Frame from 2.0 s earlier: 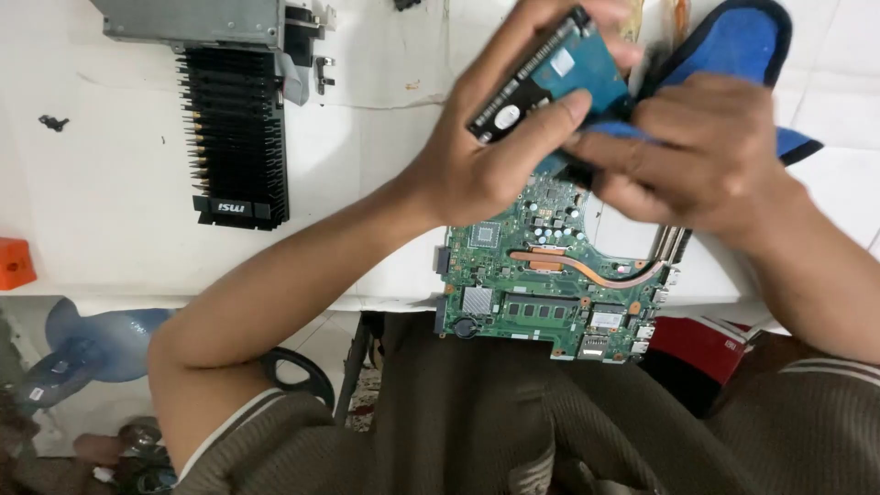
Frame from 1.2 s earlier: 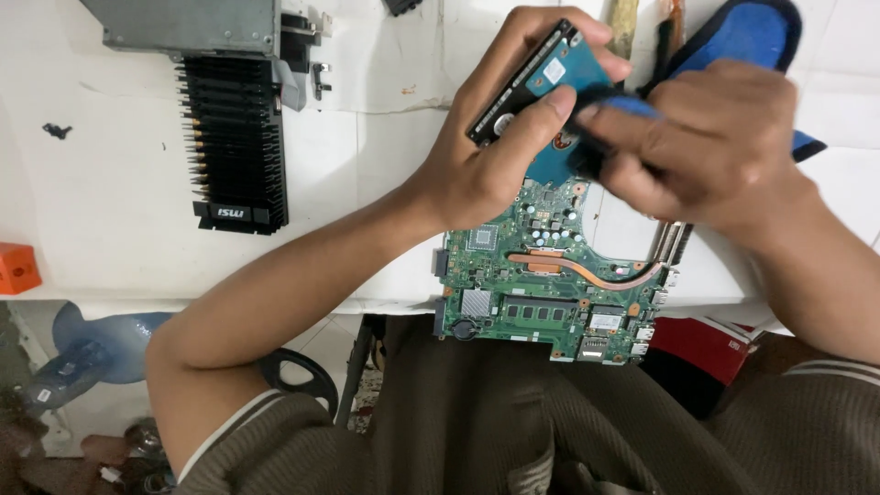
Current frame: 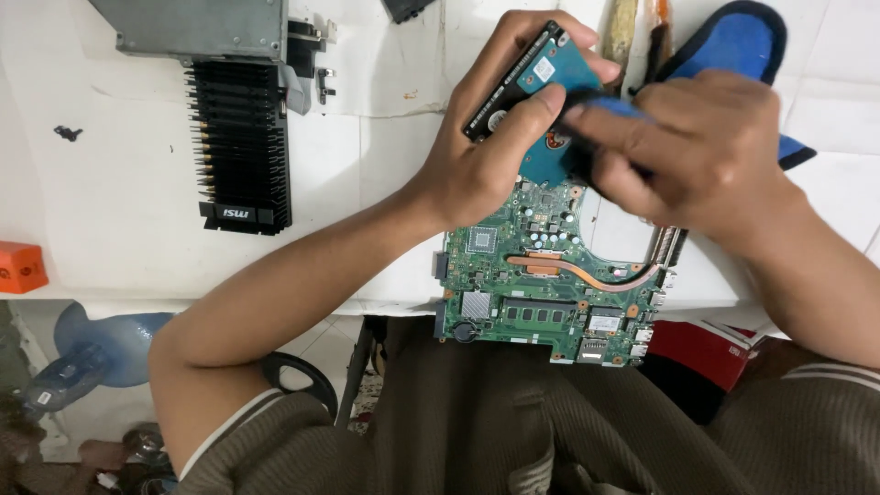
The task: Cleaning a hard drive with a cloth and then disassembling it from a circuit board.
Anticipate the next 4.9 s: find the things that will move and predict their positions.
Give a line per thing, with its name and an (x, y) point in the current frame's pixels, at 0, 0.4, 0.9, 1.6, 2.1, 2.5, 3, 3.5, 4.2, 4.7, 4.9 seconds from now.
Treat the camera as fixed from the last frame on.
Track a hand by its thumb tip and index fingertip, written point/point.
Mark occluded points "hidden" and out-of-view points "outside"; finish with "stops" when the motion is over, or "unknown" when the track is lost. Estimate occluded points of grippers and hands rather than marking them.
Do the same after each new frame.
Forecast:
blue cloth with black trim: (716, 71) (717, 65) (716, 70) (711, 77) (723, 63) (736, 58) (721, 72) (708, 87) (712, 77) (706, 78) (720, 69)
right hand: (610, 130)/(575, 120) (615, 123)/(588, 114) (606, 128)/(579, 107) (601, 141)/(571, 144) (616, 122)/(595, 101) (635, 108)/(614, 81) (602, 127)/(577, 116) (573, 172)/(556, 158) (609, 136)/(578, 133) (586, 156)/(571, 143) (606, 133)/(588, 103)

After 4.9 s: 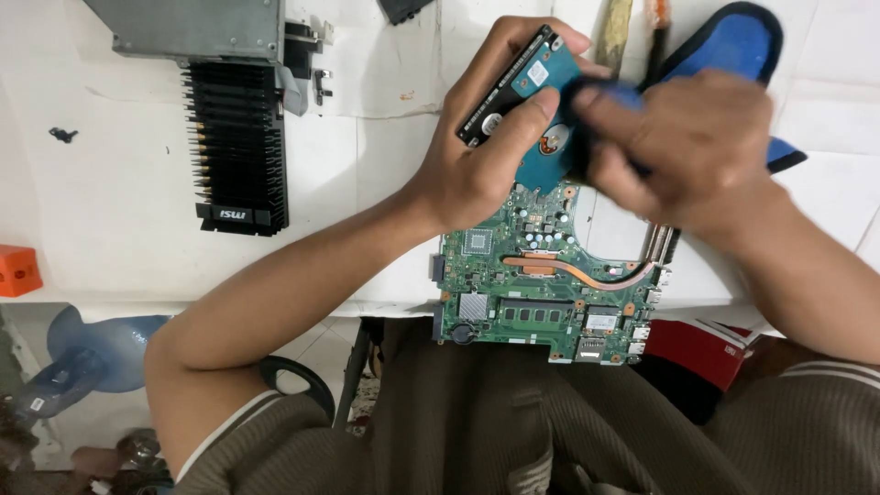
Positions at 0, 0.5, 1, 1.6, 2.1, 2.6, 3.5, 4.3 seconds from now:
hard drive with teal circuit board: (536, 99) (544, 106) (544, 101) (525, 102) (523, 107) (516, 94) (511, 85) (510, 82)
blue cloth with black trim: (712, 70) (694, 93) (697, 83) (705, 82) (717, 67) (710, 69) (702, 83) (697, 92)
left hand: (552, 92)/(576, 53) (555, 105)/(581, 58) (554, 100)/(577, 50) (527, 88)/(558, 50) (534, 94)/(563, 57) (521, 76)/(546, 39) (504, 67)/(535, 25) (498, 60)/(531, 21)
right hand: (601, 134)/(584, 104) (557, 187)/(545, 162) (579, 157)/(556, 145) (585, 152)/(570, 127) (614, 130)/(594, 98) (595, 139)/(577, 111) (572, 159)/(548, 144) (565, 191)/(543, 172)

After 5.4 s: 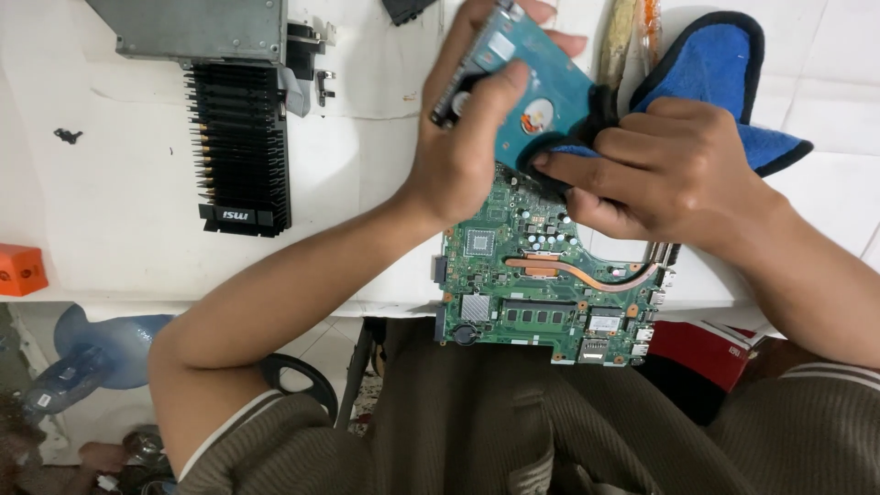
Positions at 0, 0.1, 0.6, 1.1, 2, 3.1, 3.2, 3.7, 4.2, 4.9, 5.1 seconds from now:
hard drive with teal circuit board: (521, 85) (529, 95) (538, 100) (537, 100) (522, 105) (552, 132) (553, 142) (557, 153) (504, 89) (518, 110) (503, 96)
blue cloth with black trim: (703, 89) (701, 90) (695, 98) (694, 98) (717, 70) (720, 64) (715, 72) (707, 79) (708, 79) (712, 75) (713, 74)
left hand: (519, 68)/(544, 28) (539, 88)/(563, 42) (547, 96)/(573, 51) (546, 97)/(575, 56) (531, 85)/(566, 49) (565, 128)/(595, 108) (584, 155)/(598, 132) (572, 173)/(594, 150) (501, 55)/(546, 34) (532, 84)/(568, 55) (514, 69)/(546, 29)
right hand: (569, 182)/(549, 164) (567, 194)/(549, 166) (556, 203)/(536, 181) (552, 201)/(529, 176) (599, 139)/(592, 95) (622, 138)/(601, 114) (604, 155)/(584, 131) (596, 172)/(569, 154) (588, 173)/(565, 143) (595, 155)/(585, 114) (601, 148)/(588, 109)

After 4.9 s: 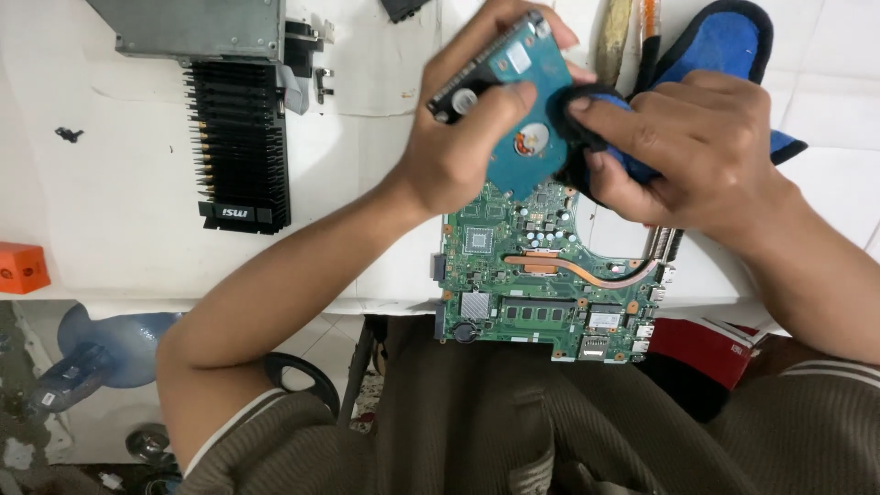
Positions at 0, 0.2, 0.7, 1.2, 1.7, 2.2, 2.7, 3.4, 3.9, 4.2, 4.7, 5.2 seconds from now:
hard drive with teal circuit board: (514, 104) (500, 91) (526, 114) (503, 89) (511, 92) (541, 130) (546, 138) (509, 90) (510, 78) (546, 94) (523, 74) (508, 63)
left hand: (528, 79)/(564, 49) (510, 64)/(543, 24) (542, 98)/(574, 74) (513, 68)/(551, 39) (522, 62)/(548, 40) (558, 126)/(586, 102) (550, 150)/(577, 120) (508, 68)/(532, 29) (493, 56)/(552, 36) (551, 94)/(578, 47) (525, 69)/(533, 32) (489, 47)/(500, 22)
right hand: (594, 151)/(583, 110) (599, 144)/(586, 105) (597, 150)/(586, 109) (593, 166)/(575, 123) (582, 159)/(571, 122) (601, 157)/(585, 116) (604, 157)/(590, 116) (603, 154)/(579, 119) (579, 169)/(554, 142) (574, 177)/(560, 154) (571, 178)/(550, 154) (572, 184)/(547, 154)

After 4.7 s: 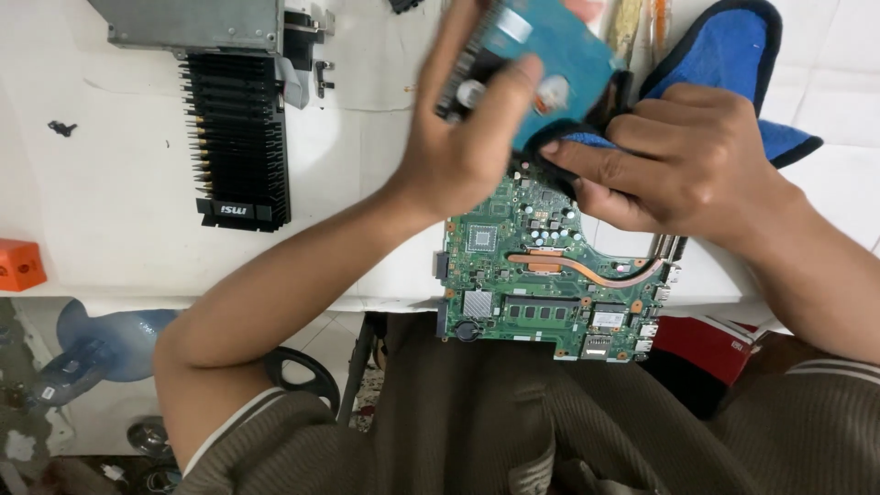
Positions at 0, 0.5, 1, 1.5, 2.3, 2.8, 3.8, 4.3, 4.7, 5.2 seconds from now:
hard drive with teal circuit board: (531, 71) (515, 60) (524, 74) (515, 67) (516, 74) (531, 96) (558, 149) (535, 117) (515, 96) (519, 84)
blue cloth with black trim: (715, 77) (712, 78) (710, 80) (710, 79) (725, 66) (731, 57) (722, 61) (728, 67) (727, 66) (716, 77)
left hand: (532, 66)/(541, 29) (496, 44)/(507, 18) (517, 60)/(549, 25) (496, 50)/(518, 19) (504, 54)/(519, 42) (541, 84)/(579, 42) (577, 160)/(608, 136) (546, 118)/(590, 70) (523, 79)/(565, 29) (520, 72)/(563, 36)
right hand: (576, 177)/(555, 153) (577, 184)/(552, 153) (581, 177)/(556, 158) (579, 186)/(556, 155) (599, 147)/(584, 124) (616, 135)/(601, 100) (621, 165)/(604, 118) (619, 171)/(599, 121) (614, 162)/(594, 119) (588, 173)/(568, 137)

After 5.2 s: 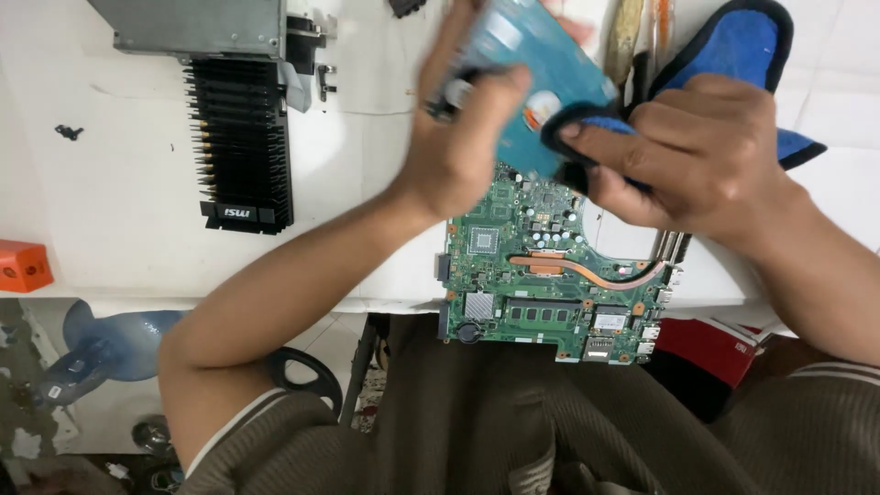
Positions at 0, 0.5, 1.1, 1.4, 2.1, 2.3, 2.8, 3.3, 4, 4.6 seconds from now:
hard drive with teal circuit board: (523, 83) (547, 93) (565, 108) (557, 93) (538, 81) (507, 58) (539, 81) (519, 73) (512, 84) (535, 93)
left hand: (523, 70)/(567, 34) (557, 97)/(582, 37) (570, 115)/(605, 62) (565, 100)/(593, 43) (532, 74)/(559, 24) (482, 49)/(477, 47) (536, 69)/(579, 16) (495, 61)/(509, 42) (499, 66)/(544, 32) (533, 86)/(576, 35)
right hand: (592, 172)/(572, 136) (583, 178)/(567, 151) (577, 182)/(553, 166) (571, 195)/(552, 164) (568, 204)/(547, 167) (579, 185)/(556, 156) (574, 194)/(547, 165) (587, 188)/(563, 146) (596, 181)/(574, 143) (598, 175)/(579, 135)

